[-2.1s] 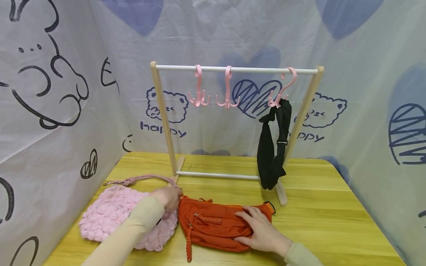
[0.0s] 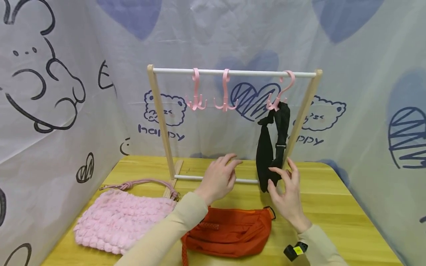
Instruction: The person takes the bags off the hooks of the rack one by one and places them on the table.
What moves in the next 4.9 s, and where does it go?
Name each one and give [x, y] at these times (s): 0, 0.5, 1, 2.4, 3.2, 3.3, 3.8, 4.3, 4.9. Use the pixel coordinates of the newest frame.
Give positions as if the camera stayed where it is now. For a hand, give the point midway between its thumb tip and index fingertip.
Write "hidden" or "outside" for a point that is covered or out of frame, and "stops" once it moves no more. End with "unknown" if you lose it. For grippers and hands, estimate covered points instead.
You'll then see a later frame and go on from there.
black crescent bag: [270, 156] [270, 156] [270, 158] [262, 168] [260, 177] [259, 178] [257, 181] [256, 181] [257, 171]
left hand: [236, 164] [237, 166] [240, 165] [252, 158] [245, 155] [244, 155] [242, 156] stops
right hand: [266, 173] [260, 174] [262, 174] [262, 188] [276, 164] [279, 157] [284, 127] [271, 111] [269, 113]

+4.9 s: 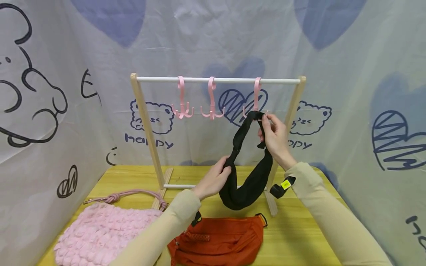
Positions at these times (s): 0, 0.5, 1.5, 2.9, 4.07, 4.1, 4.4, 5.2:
left hand: [230, 160] [234, 146] [247, 117] [253, 114] [251, 121] stops
right hand: [256, 119] [256, 121] [256, 121] [256, 121] [254, 122] [254, 122] [255, 122] [257, 129]

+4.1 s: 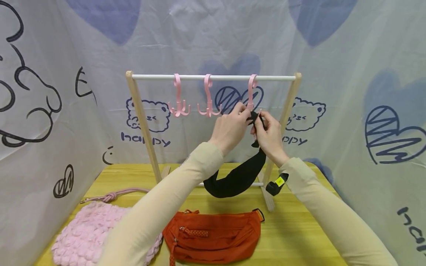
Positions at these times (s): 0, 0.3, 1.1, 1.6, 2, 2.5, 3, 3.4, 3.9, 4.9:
black crescent bag: [236, 176] [237, 177] [237, 179] [241, 178] [242, 177] [242, 175] [245, 173] [247, 171] [249, 171] [251, 169]
right hand: [250, 119] [251, 119] [253, 126] [254, 117] [252, 112] [254, 109] [254, 108] [253, 110] [250, 111] [257, 115]

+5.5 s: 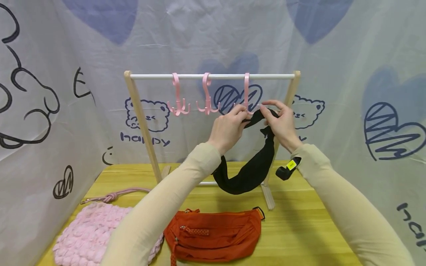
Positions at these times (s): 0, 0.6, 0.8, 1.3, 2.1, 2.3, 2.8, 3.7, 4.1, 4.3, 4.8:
black crescent bag: [248, 171] [245, 172] [244, 174] [243, 182] [240, 188] [241, 188] [239, 190] [242, 188] [245, 189] [244, 190] [242, 192]
left hand: [247, 120] [245, 122] [244, 123] [239, 127] [244, 131] [245, 130] [246, 128] [241, 128] [237, 129] [234, 130] [228, 140]
right hand: [258, 107] [253, 109] [253, 112] [252, 126] [258, 161] [258, 163] [258, 169] [257, 170] [264, 162] [267, 160] [272, 153]

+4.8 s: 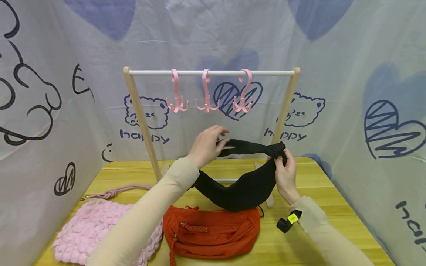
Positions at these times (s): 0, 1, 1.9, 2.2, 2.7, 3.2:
left hand: [227, 137] [214, 169] [210, 164] [210, 163] [208, 160] [206, 161]
right hand: [270, 151] [277, 144] [281, 147] [276, 150] [268, 163] [272, 163]

